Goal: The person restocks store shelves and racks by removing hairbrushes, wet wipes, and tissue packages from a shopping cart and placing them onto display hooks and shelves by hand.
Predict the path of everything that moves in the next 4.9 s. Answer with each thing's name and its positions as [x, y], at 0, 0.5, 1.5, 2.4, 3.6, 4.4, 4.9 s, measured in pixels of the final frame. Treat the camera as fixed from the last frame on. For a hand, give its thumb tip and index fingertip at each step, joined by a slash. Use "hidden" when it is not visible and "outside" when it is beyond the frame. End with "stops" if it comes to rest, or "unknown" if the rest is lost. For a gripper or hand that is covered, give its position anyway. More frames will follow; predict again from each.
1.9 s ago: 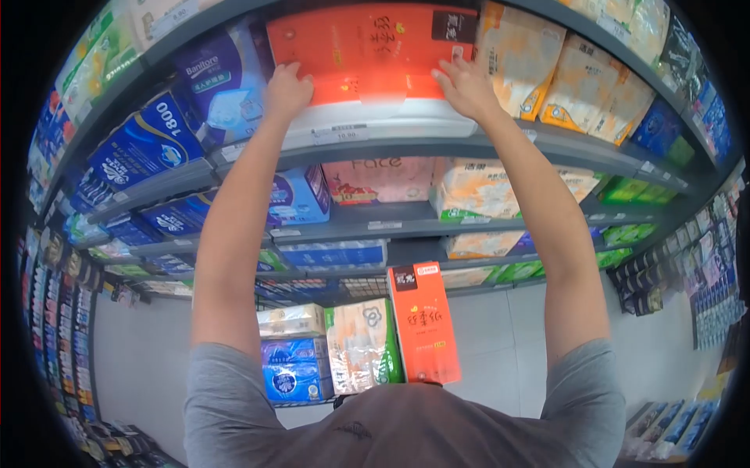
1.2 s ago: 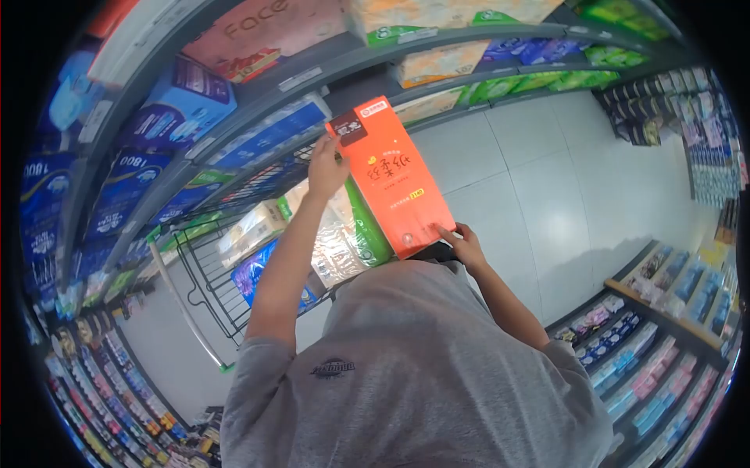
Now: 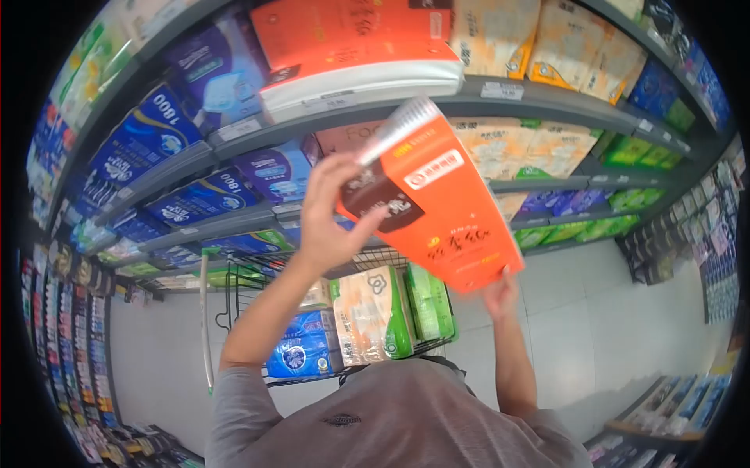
long red-orange tissue pack: [434, 205] [349, 22] [362, 28] [360, 33] hidden hidden hidden
wire shopping cart with green trim: [337, 314] [337, 314] [337, 314] [337, 314] [306, 321] [319, 322] [324, 324]
left hand: [381, 208]/[360, 165] [249, 78]/[237, 62] [273, 73]/[267, 68] [283, 78]/[280, 71] [209, 330]/[201, 333] [210, 328]/[200, 329] [214, 330]/[198, 323]
right hand: [508, 268]/[500, 247] [483, 24]/outside [446, 54]/[455, 40] [450, 55]/[454, 50] [413, 319]/[420, 319] [388, 337]/[408, 335] [397, 365]/[424, 353]

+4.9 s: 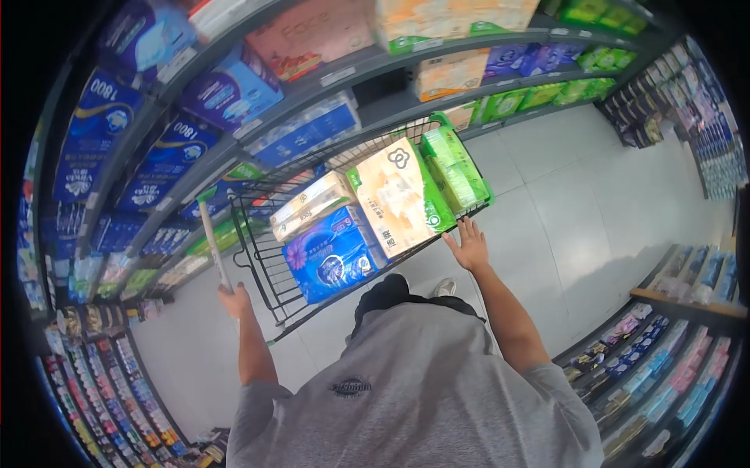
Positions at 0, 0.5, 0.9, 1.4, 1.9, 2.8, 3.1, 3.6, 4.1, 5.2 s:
wire shopping cart with green trim: [352, 222] [358, 220] [352, 216] [367, 210] [407, 209] [433, 191] stops
beige and green tissue pack: [398, 198] [398, 198] [398, 198] [398, 198] [398, 198] [465, 190] [480, 190] [494, 180] [499, 149] outside
left hand: [239, 283]/[220, 286] [236, 278]/[226, 284] [236, 283]/[229, 287] [244, 295]/[232, 301] [265, 292]/[249, 302] [478, 218]/[468, 221] [495, 211]/[483, 226] [505, 201]/[497, 206] [534, 167]/[522, 175] outside
right hand: [443, 238]/[463, 220] [450, 236]/[469, 220] [456, 238]/[470, 223] [487, 226]/[490, 219] [536, 194]/[531, 204] [553, 177]/[538, 178] [544, 183]/[528, 174] [538, 169]/[528, 169] [543, 130]/[528, 132] unknown

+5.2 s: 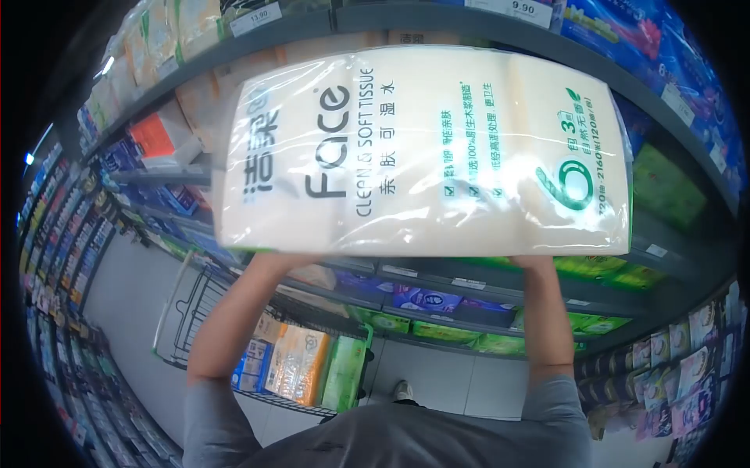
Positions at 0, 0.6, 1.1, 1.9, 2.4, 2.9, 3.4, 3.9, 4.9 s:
beige and green tissue pack: [422, 158] [457, 105] [461, 105] [445, 110] [405, 152] stops
beige and green tissue pack: [268, 329] [268, 329] [268, 329] [268, 329] [268, 329] [268, 329] [268, 329] [260, 319] [261, 311]
left hand: [341, 232]/[340, 207] [410, 149]/[410, 120] [416, 127]/[406, 115] [399, 136]/[400, 126] [275, 276]/[271, 270] [310, 396]/[312, 386] [251, 334]/[251, 313] [243, 326]/[251, 302] [203, 317]/[213, 292]
right hand: [474, 240]/[484, 195] [479, 157]/[503, 125] [482, 157]/[496, 142] [468, 150]/[477, 148] [367, 272]/[366, 267] [336, 388]/[354, 378] [342, 392]/[352, 386] [329, 388]/[339, 382] [217, 321]/[229, 274]

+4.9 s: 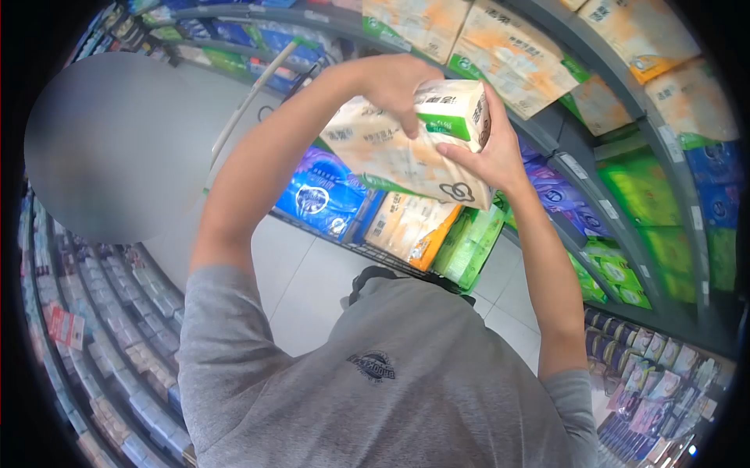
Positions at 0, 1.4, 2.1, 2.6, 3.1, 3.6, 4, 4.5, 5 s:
beige and green tissue pack: [410, 140] hidden [688, 100] [677, 95] [683, 126] stops
beige and orange tissue pack: [412, 227] [412, 227] [412, 227] [412, 227] [412, 227] [418, 216] [417, 217] [416, 214] [443, 199]

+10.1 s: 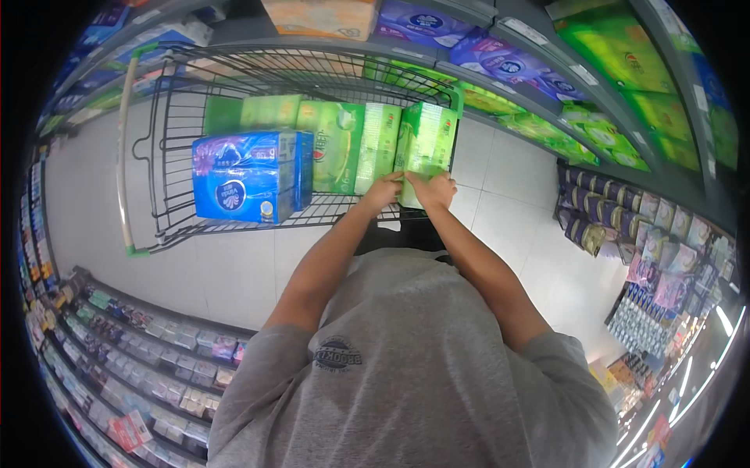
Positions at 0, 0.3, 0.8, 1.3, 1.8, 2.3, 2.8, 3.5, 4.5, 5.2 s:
green tissue pack: [425, 150] [424, 152] [470, 181] [592, 277] [638, 236] [719, 227] [725, 168] [720, 158] stops
left hand: [402, 189]/[403, 176] [393, 192]/[393, 178] [403, 173]/[394, 163] [600, 240]/[599, 229] [650, 214]/[644, 199] [718, 220]/[724, 200] [721, 169]/[723, 159] [716, 155]/[719, 143] [486, 334]/[485, 334] [455, 324]/[447, 321]
right hand: [406, 176]/[444, 177] [398, 180]/[438, 173] [486, 209]/[499, 188] [613, 305]/[609, 285] [633, 269]/[625, 253] [713, 259]/[718, 249] [728, 192]/[731, 185] [722, 174]/[722, 172] [570, 218]/[568, 215] [485, 221]/[484, 218]

